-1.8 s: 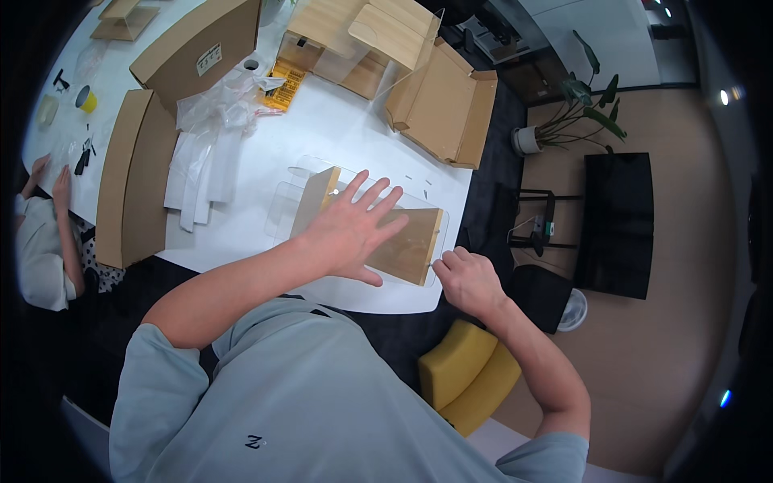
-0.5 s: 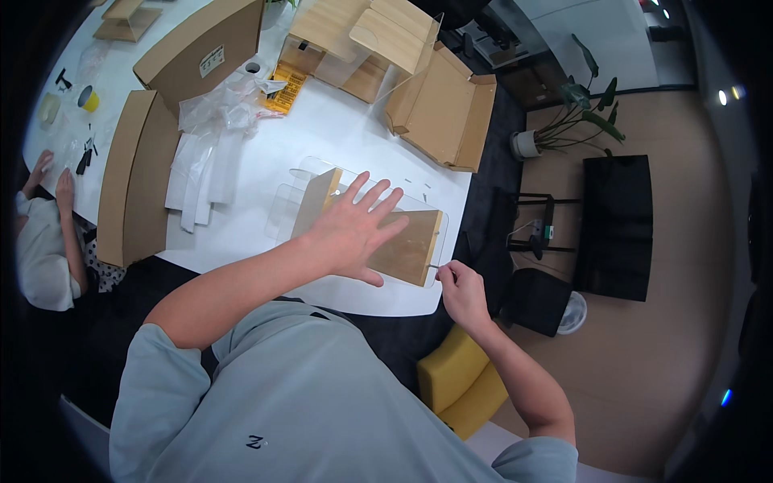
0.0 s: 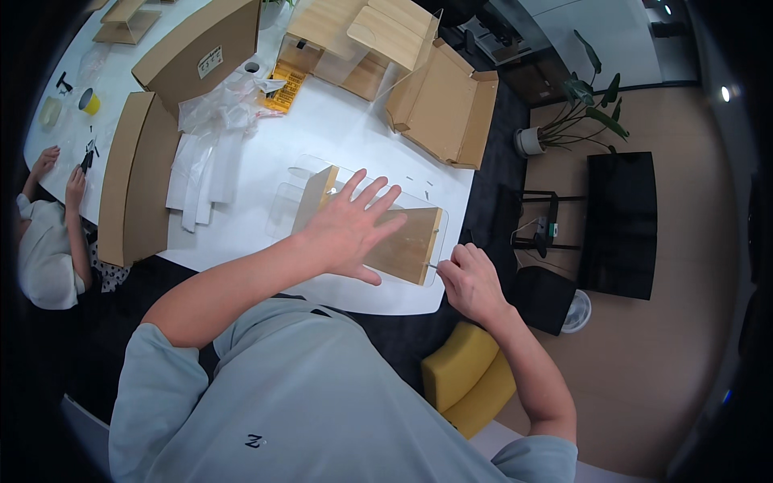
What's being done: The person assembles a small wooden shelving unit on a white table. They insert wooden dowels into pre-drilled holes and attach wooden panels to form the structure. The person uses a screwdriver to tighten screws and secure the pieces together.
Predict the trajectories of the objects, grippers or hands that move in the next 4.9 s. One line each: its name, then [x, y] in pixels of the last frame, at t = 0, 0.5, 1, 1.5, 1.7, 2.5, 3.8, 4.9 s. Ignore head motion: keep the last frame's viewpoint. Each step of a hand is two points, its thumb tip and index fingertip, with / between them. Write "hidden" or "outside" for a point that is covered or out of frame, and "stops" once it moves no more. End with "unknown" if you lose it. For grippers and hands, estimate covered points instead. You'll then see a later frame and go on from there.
right hand: [444, 273]/[448, 275] [450, 269]/[453, 269] [448, 268]/[453, 266] [439, 268]/[428, 279] [440, 271]/[427, 276] [445, 270]/[450, 272] stops

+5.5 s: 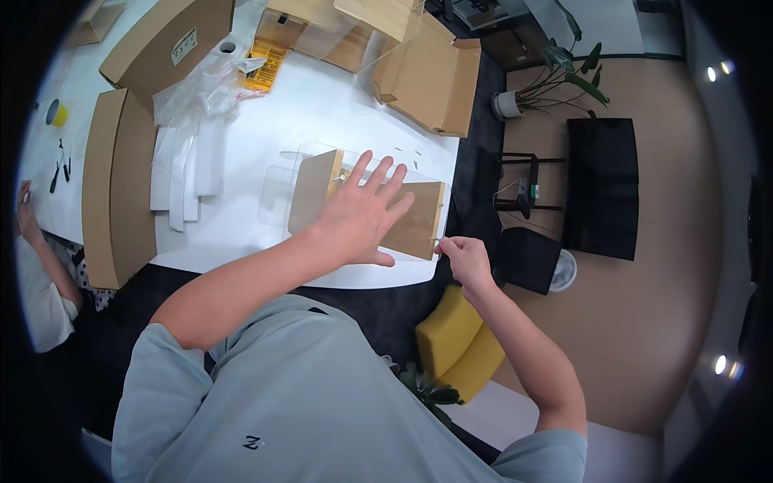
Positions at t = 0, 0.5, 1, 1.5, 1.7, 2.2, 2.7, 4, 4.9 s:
small metal screwdriver: [441, 242] [440, 241] [439, 244] [454, 214] [451, 206] [444, 207] [443, 205] [448, 199] [442, 202]
left hand: [389, 257]/[405, 195] [389, 258]/[405, 194] [392, 260]/[408, 197] [387, 257]/[404, 192] [395, 242]/[405, 180] [397, 202]/[382, 164] [398, 202]/[383, 167] stops
right hand: [442, 241]/[437, 254] [443, 241]/[443, 249] [441, 243]/[436, 250] [461, 218]/[459, 223] [456, 213]/[456, 215] [449, 211]/[455, 214] [454, 210]/[457, 211] [453, 206]/[461, 213] [449, 205]/[450, 212]

